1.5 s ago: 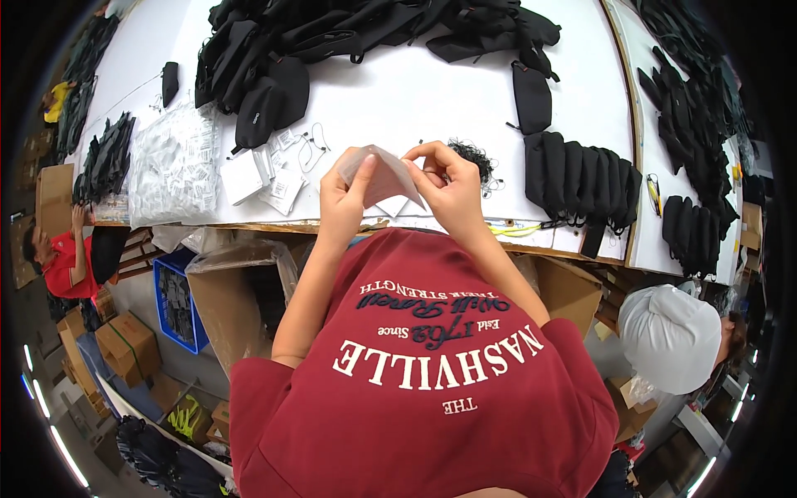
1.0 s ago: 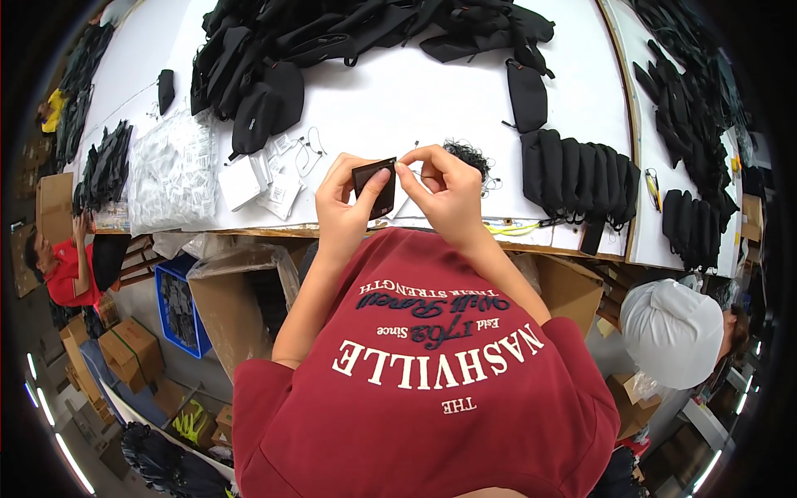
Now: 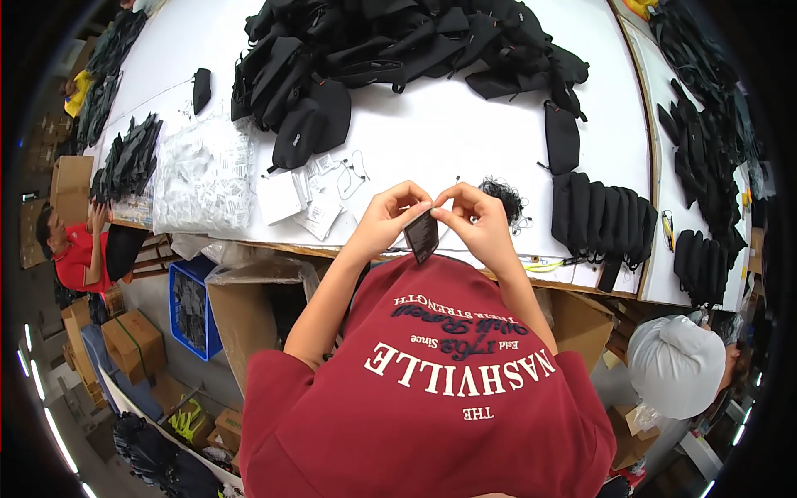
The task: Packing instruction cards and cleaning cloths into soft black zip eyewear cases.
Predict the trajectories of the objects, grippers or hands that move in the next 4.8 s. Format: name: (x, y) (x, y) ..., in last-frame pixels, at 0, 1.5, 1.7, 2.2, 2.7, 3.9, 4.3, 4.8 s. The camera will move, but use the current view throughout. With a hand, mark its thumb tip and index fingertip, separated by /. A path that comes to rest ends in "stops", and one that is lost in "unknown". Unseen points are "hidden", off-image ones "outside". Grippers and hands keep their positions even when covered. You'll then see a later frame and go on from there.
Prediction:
black and white tag cards with cord: (422, 235) (448, 241) hidden hidden hidden (480, 206) (485, 204) (503, 205)
black zip eyewear case: (331, 112) (417, 208) (422, 209) (430, 214) (451, 220) (488, 251) (493, 252) (494, 248)
left hand: (426, 205)/(428, 207) (402, 199)/(404, 187) (400, 214)/(399, 207) (388, 228)/(382, 221) (430, 237)/(434, 231) (472, 240)/(470, 240) (476, 240)/(474, 241) (471, 224)/(470, 222)
right hand: (435, 214)/(439, 209) (429, 210)/(430, 208) (421, 221)/(424, 218) (443, 241)/(445, 240) (445, 247)/(447, 243) (495, 228)/(489, 222) (494, 227)/(494, 220) (495, 224)/(497, 217)

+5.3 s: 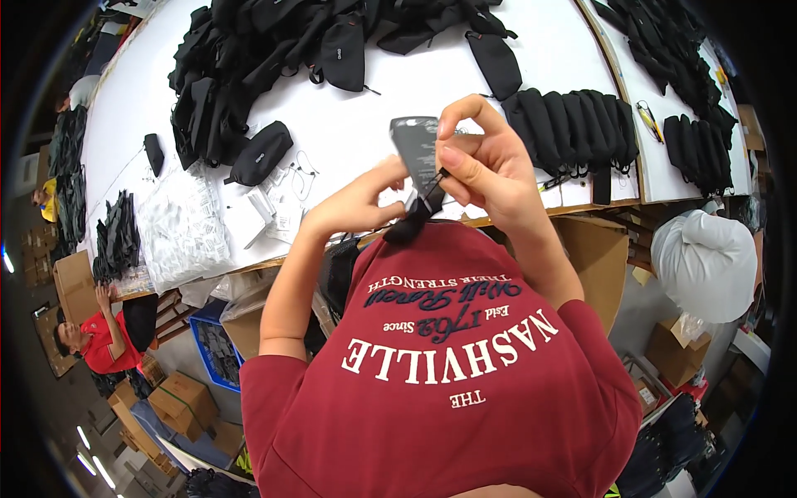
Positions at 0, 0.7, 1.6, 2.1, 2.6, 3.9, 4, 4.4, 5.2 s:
black and white tag cards with cord: (417, 147) (481, 136) (472, 195) (465, 148) (458, 111) hidden hidden hidden hidden
black zip eyewear case: (412, 219) (407, 205) (415, 228) (370, 221) (334, 249) (326, 212) (325, 208) (316, 192) (286, 200)
small white packet: hidden hidden hidden hidden hidden (291, 173) (294, 170) (291, 148) hidden
left hand: (402, 210)/(421, 191) (390, 212)/(386, 206) (387, 247)/(383, 237) (344, 246)/(337, 242) (323, 258)/(316, 250) (292, 169)/(288, 167) (291, 173)/(284, 165) (295, 156)/(289, 145) (257, 145)/(278, 131)
right hand: (444, 150)/(438, 135) (527, 136)/(528, 124) (516, 176)/(483, 136) (441, 238)/(420, 212) (462, 111)/(454, 123) (375, 224)/(386, 210) (375, 223)/(384, 211) (367, 211)/(378, 201) (380, 186)/(411, 202)

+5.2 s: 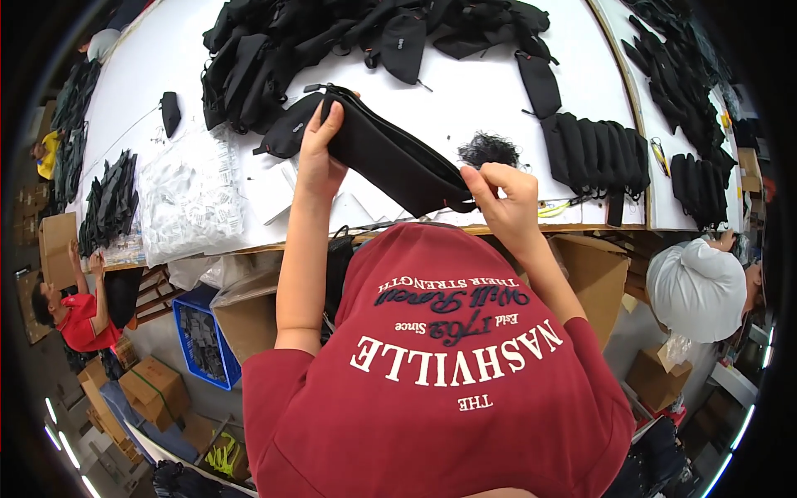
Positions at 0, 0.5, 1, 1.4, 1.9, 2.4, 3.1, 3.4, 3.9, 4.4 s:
black zip eyewear case: (396, 154) (458, 186) (426, 165) (418, 158) (427, 196) (457, 245) (635, 172) (640, 168) (650, 170) (650, 170)
left hand: (333, 103)/(353, 96) (433, 104)/(447, 114) (366, 84)/(388, 91) (337, 108)/(358, 100) (390, 190)/(377, 154) (416, 233)/(418, 214) (395, 185)/(372, 167) (372, 196)/(327, 201) (341, 205)/(323, 205) (333, 201)/(317, 209)
right hand: (465, 170)/(486, 192) (469, 107)/(460, 86) (469, 199)/(466, 187) (467, 177)/(468, 162) (481, 180)/(467, 175) (472, 252)/(478, 224) (636, 192)/(646, 184) (644, 185)/(654, 178) (535, 179)/(536, 174) (487, 188)/(493, 185)

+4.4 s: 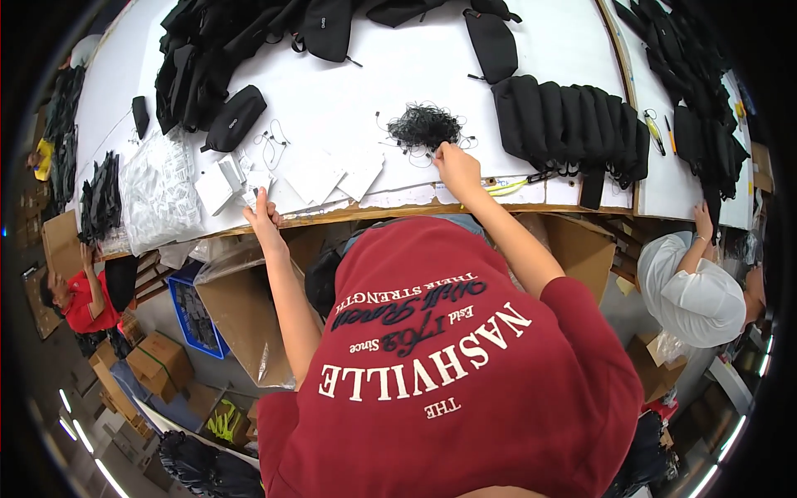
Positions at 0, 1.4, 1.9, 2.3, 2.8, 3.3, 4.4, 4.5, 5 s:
black and white tag cards: (258, 189) (325, 136) (319, 149) (316, 154) (335, 168) (341, 158) hidden hidden hidden
thin black tag cord: hidden (368, 129) (360, 148) (361, 151) (357, 136) (356, 130) hidden hidden (360, 138)
black zip eyewear case: (326, 29) (326, 29) (326, 29) (326, 29) (326, 29) (326, 29) (339, 103) (338, 110) (341, 125)
left hand: (262, 191)/(256, 196) (363, 138)/(347, 120) (352, 146)/(335, 138) (348, 152)/(332, 140) (350, 153)/(346, 148) (345, 130)/(350, 134) (337, 118)/(343, 111) (344, 132)/(347, 127) (316, 139)/(316, 138)
right hand: (434, 161)/(440, 158) (373, 134)/(385, 136) (366, 158)/(376, 147) (366, 157)/(375, 153) (366, 140)/(375, 136) (359, 136)/(367, 133) (357, 121)/(358, 120) (357, 142)/(356, 137) (358, 142)/(361, 138)

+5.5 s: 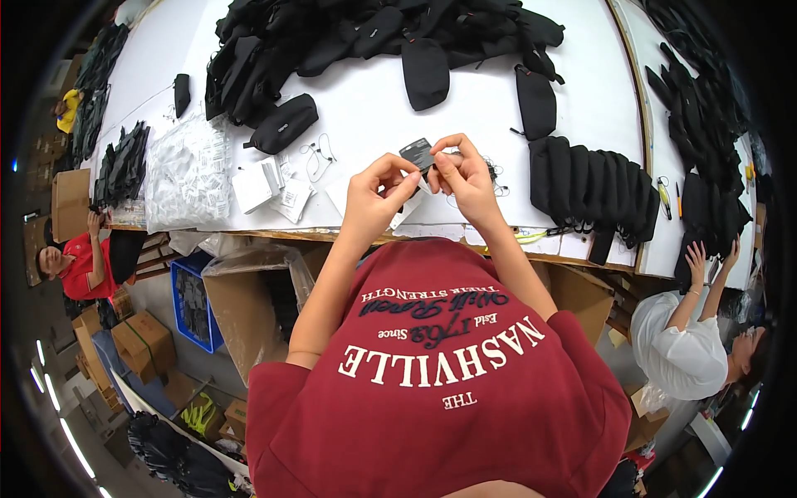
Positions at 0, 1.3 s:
black and white tag cards: (418, 156) (436, 183)
thin black tag cord: (426, 172) (439, 201)
black zip eyewear case: (408, 189) (402, 239)
left hand: (415, 178)/(413, 177) (397, 212)/(420, 193)
right hand: (437, 156)/(432, 154) (462, 165)/(452, 160)

